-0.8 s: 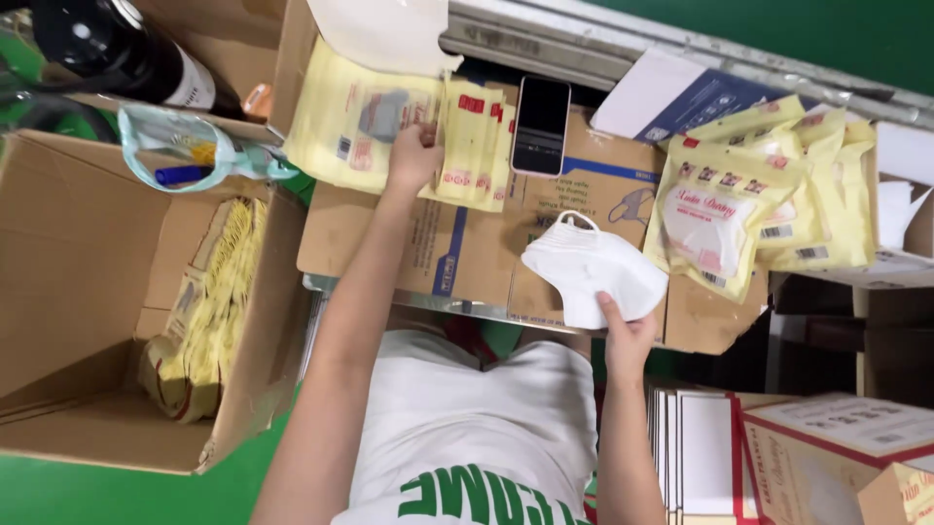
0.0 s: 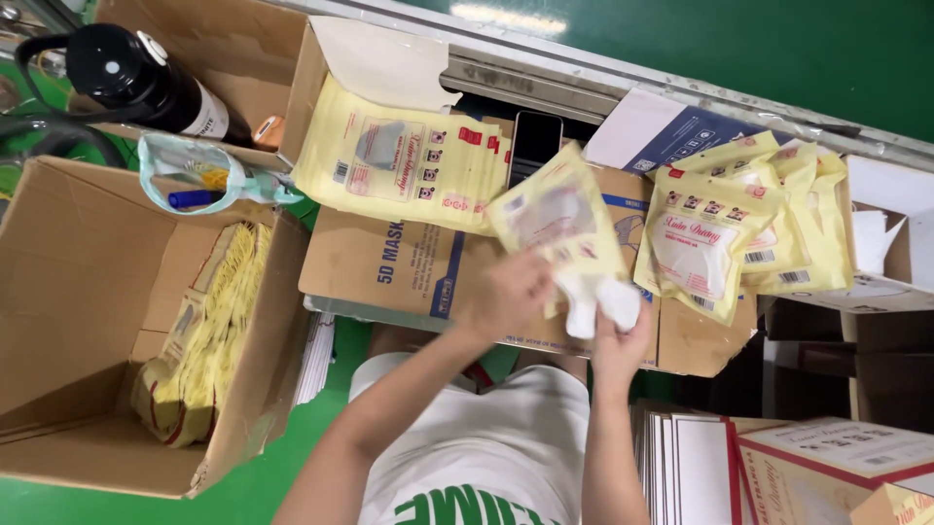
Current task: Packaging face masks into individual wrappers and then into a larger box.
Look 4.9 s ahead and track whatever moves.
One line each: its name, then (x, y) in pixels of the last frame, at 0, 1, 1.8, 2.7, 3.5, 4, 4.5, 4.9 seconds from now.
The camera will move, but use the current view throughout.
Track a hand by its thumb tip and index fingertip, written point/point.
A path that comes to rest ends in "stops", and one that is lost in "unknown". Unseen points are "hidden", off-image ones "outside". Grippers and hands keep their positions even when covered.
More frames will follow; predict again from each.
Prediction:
yellow mask wrapper: (558, 222) (504, 362) (511, 344) (583, 291) (615, 257) (626, 257) (597, 274) (599, 270)
yellow packaged mask: (698, 245) (698, 245) (698, 245) (701, 254) (624, 321) (624, 323) (593, 338) (597, 337)
pile of yellow packaged masks: (788, 211) (788, 211) (788, 211) (788, 211) (777, 222) (748, 223) (924, 342) outside
left hand: (550, 284)/(548, 273) (549, 329)/(533, 321) (528, 307)/(509, 316) (571, 286)/(573, 275) (596, 273)/(593, 262) (603, 288)/(600, 270) (575, 313)/(580, 276) (572, 301)/(578, 271)
right hand: (597, 304)/(624, 289) (568, 360)/(557, 343) (566, 353)/(563, 346) (653, 319)/(686, 274) (725, 241)/(821, 216) (713, 267)/(775, 223) unknown

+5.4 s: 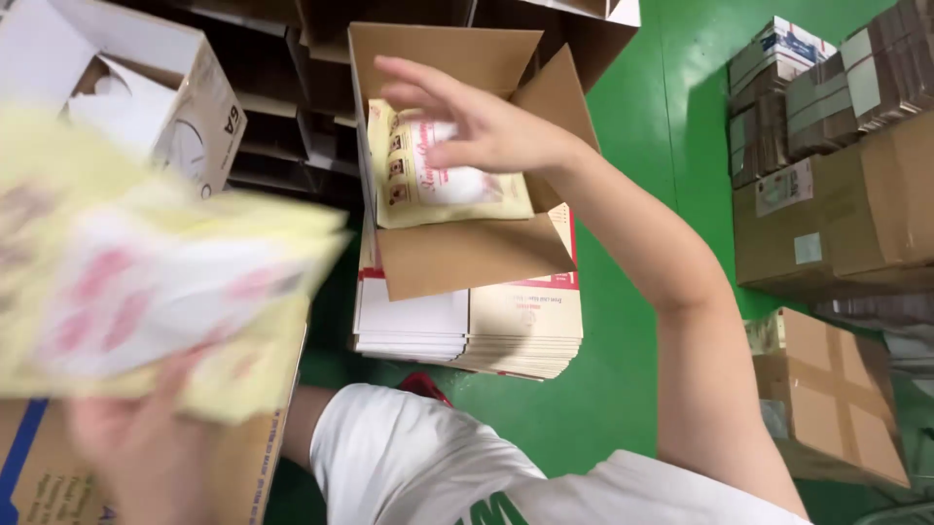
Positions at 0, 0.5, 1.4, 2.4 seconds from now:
yellow mask wrapper: (153, 277) (467, 148) (460, 199) hidden
red and white cardboard box: (467, 168) (467, 168) (466, 224) (479, 271)
left hand: (205, 344)/(150, 284) (441, 272)/(445, 236) (524, 373)/(439, 276) (381, 278)/(352, 238)
right hand: (424, 167)/(397, 88) (508, 119)/(463, 80) (508, 183)/(485, 165) (526, 207)/(516, 198)

